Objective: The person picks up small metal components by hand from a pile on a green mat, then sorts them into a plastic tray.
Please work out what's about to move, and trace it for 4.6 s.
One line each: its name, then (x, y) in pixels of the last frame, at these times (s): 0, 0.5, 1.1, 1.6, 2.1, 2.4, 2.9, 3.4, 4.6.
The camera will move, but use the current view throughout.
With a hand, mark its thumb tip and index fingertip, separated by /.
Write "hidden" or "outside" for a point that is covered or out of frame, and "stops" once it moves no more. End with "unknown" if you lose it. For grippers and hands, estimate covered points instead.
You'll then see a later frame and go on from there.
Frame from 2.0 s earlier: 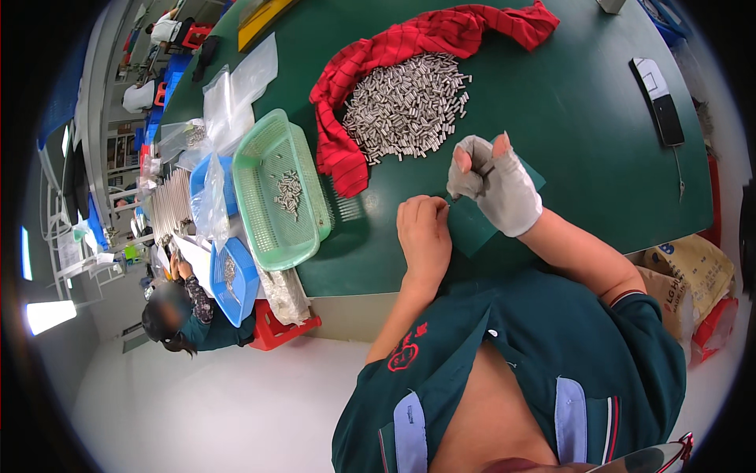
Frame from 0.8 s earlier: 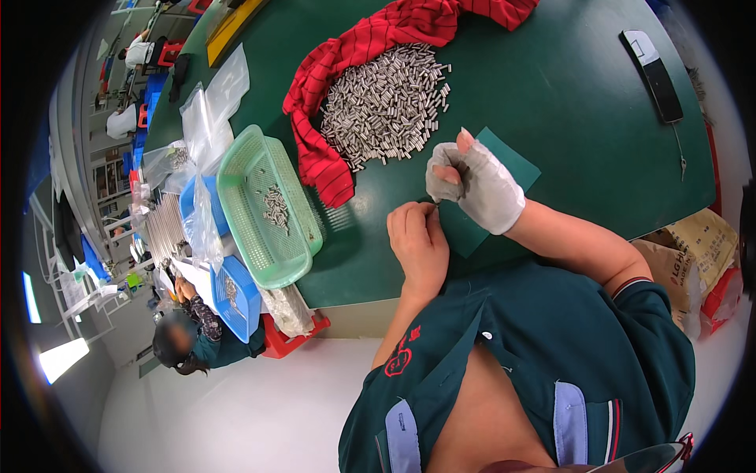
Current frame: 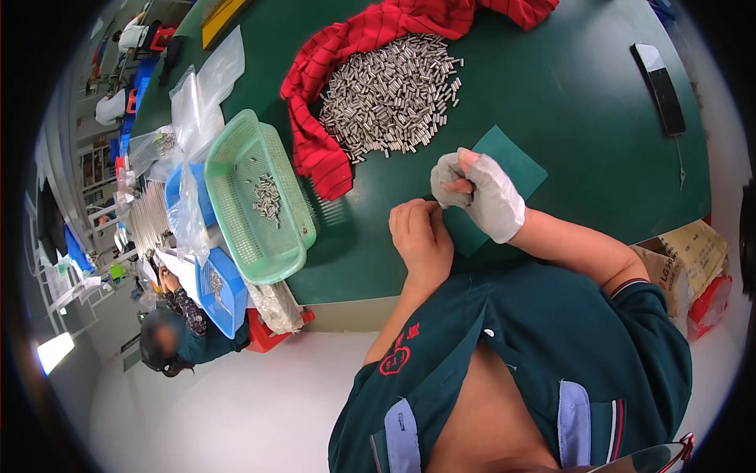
small metal cylinder: hidden hidden hidden hidden hidden hidden (403, 195) hidden (440, 209)
left hand: (434, 210)/(434, 208) (414, 213)/(411, 215) (419, 216)/(414, 216) (271, 225)/(265, 224) (391, 156)/(382, 156) (390, 159)/(383, 159) (397, 194)/(395, 190) (437, 212)/(438, 203) (433, 215)/(432, 213)
right hand: (456, 151)/(463, 186) (429, 203)/(438, 204) (430, 213)/(427, 212) (438, 206)/(436, 206) (440, 217)/(440, 222) (439, 218)/(439, 221) (455, 170)/(453, 189) (460, 151)/(458, 173) (472, 134)/(472, 183)

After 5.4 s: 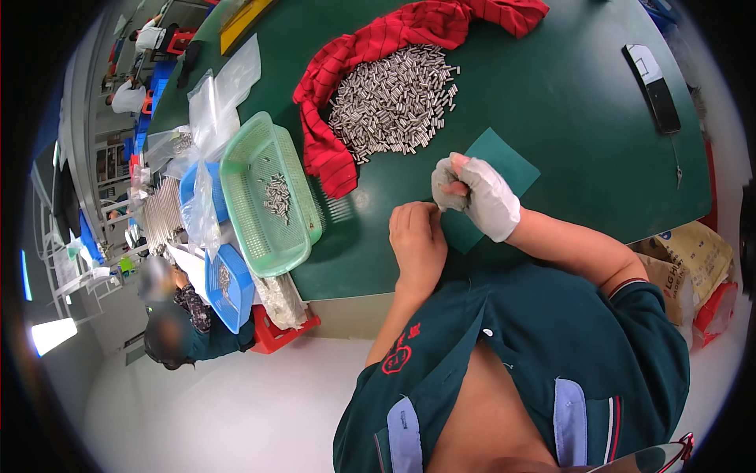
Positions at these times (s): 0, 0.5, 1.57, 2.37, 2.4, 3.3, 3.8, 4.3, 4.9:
small metal cylinder: hidden hidden hidden hidden hidden (404, 171) (403, 172) (400, 176) (400, 193)
left hand: (433, 213)/(433, 210) (405, 220)/(399, 220) (276, 217)/(271, 214) (414, 154)/(407, 143) (415, 153)/(408, 143) (400, 190)/(392, 179) (400, 182)/(396, 170) (397, 184)/(393, 180) (397, 193)/(395, 192)
right hand: (450, 156)/(458, 193) (427, 221)/(425, 218) (435, 211)/(435, 213) (440, 220)/(441, 229) (440, 221)/(441, 229) (448, 198)/(449, 214) (447, 200)/(448, 214) stops

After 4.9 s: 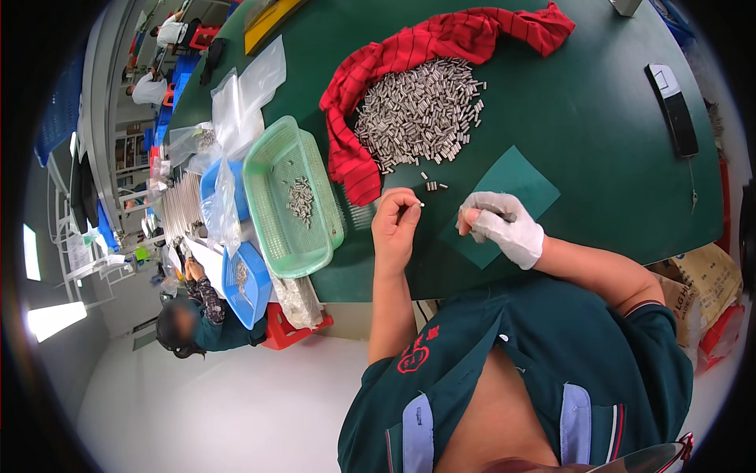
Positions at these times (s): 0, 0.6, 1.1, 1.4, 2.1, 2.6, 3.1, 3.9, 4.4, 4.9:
small metal cylinder: (422, 205) (453, 224) (454, 226) (453, 225) (453, 227) (442, 229) (429, 232) hidden hidden hidden
small metal cylinder: (424, 176) (424, 176) (424, 176) (424, 176) (424, 176) (424, 176) (424, 176) (424, 176) (424, 176) (437, 193)
left hand: (419, 205)/(417, 204) (447, 227)/(444, 225) (449, 230)/(446, 229) (448, 230)/(446, 229) (448, 231)/(445, 230) (451, 230)/(449, 230) (424, 233)/(420, 233) (362, 233)/(357, 236) (408, 185)/(406, 179) (414, 187)/(413, 181)
right hand: (466, 214)/(464, 226) (486, 168)/(474, 195) (494, 148)/(480, 200) (489, 150)/(480, 201) (477, 160)/(476, 206) (480, 174)/(482, 215) (445, 229)/(447, 226) (452, 230)/(451, 233) (445, 250)/(445, 250) (447, 243)/(446, 248)

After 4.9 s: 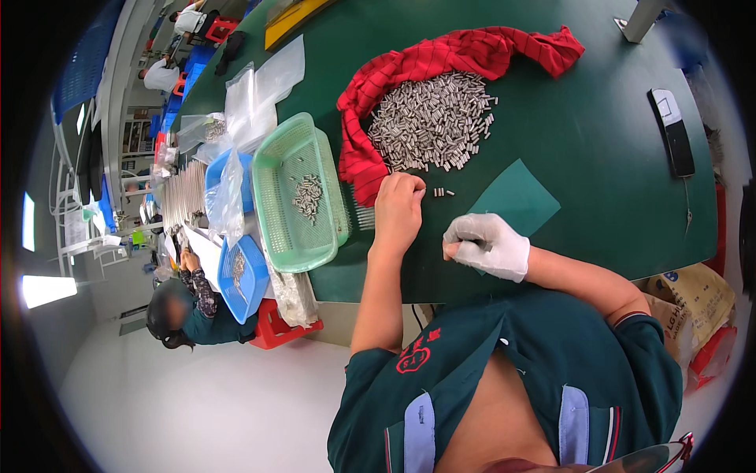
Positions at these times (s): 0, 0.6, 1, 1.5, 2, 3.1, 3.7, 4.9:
small metal cylinder: (443, 198) (456, 217) (463, 230) (463, 230) (464, 232) (457, 226) (415, 234) hidden
small metal cylinder: (435, 192) (435, 192) (435, 192) (435, 192) (435, 192) (435, 192) (435, 192) (432, 207)
left hand: (421, 192)/(420, 186) (458, 234)/(458, 229) (456, 235)/(456, 231) (456, 234)/(455, 231) (457, 235)/(456, 234) (449, 231)/(445, 230) (411, 234)/(406, 233) (430, 211)/(425, 204)
right hand: (451, 245)/(449, 250) (527, 164)/(480, 193) (505, 157)/(494, 205) (502, 158)/(491, 206) (494, 168)/(488, 212) (492, 180)/(491, 217) (491, 186)/(492, 220) (490, 186)/(489, 220)

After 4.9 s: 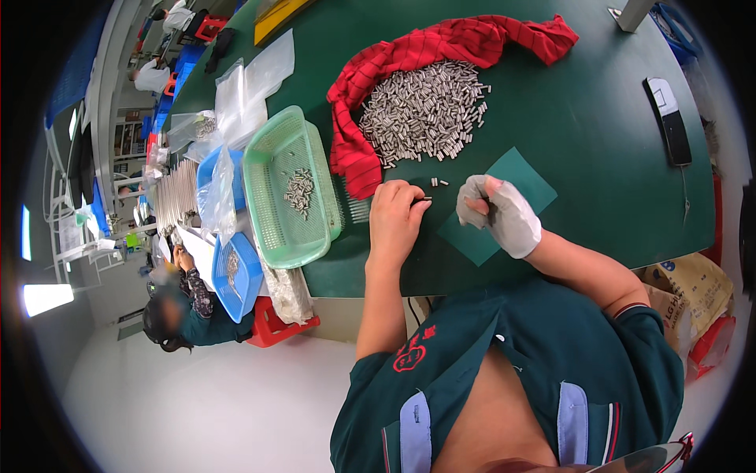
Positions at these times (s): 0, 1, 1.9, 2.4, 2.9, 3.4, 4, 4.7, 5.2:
small metal cylinder: (426, 199) (430, 221) (444, 220) (451, 219) (453, 220) (454, 221) hidden hidden (434, 222)
left hand: (424, 203)/(419, 196) (423, 221)/(420, 218) (442, 225)/(440, 218) (444, 227)/(442, 220) unknown
right hand: (485, 176)/(485, 211) (484, 183)/(482, 215) (485, 180)/(482, 213) (489, 163)/(486, 206) (499, 150)/(488, 197) (495, 152)/(486, 197) (483, 160)/(482, 204) (467, 184)/(475, 218) (464, 208)/(463, 217)

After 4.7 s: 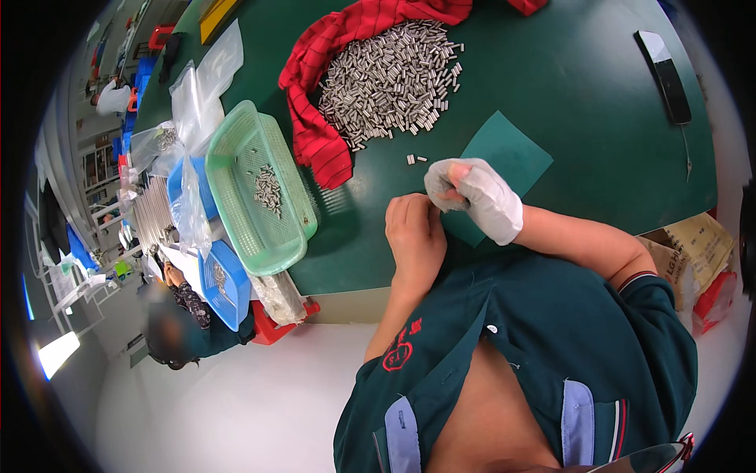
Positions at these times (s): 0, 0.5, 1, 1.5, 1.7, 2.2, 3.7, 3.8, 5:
small metal cylinder: hidden (418, 203) (424, 215) (403, 210) hidden hidden hidden hidden hidden
small metal cylinder: (409, 160) (409, 160) (409, 160) (409, 160) (409, 160) (409, 160) (429, 198) (433, 198) (441, 204)
left hand: (431, 208)/(431, 203) (414, 207)/(408, 207) (418, 219)/(412, 220) (391, 214)/(386, 216) (285, 223)/(281, 224) (393, 177)/(385, 173) (427, 201)/(422, 199) (430, 202)/(425, 200) (433, 208)/(432, 207)
right hand: (448, 163)/(462, 197) (447, 192)/(447, 199) (429, 221)/(430, 218) (435, 210)/(433, 210) (439, 206)/(439, 208) (447, 155)/(443, 168) (487, 159)/(456, 178) (507, 156)/(458, 177) (473, 121)/(465, 178)

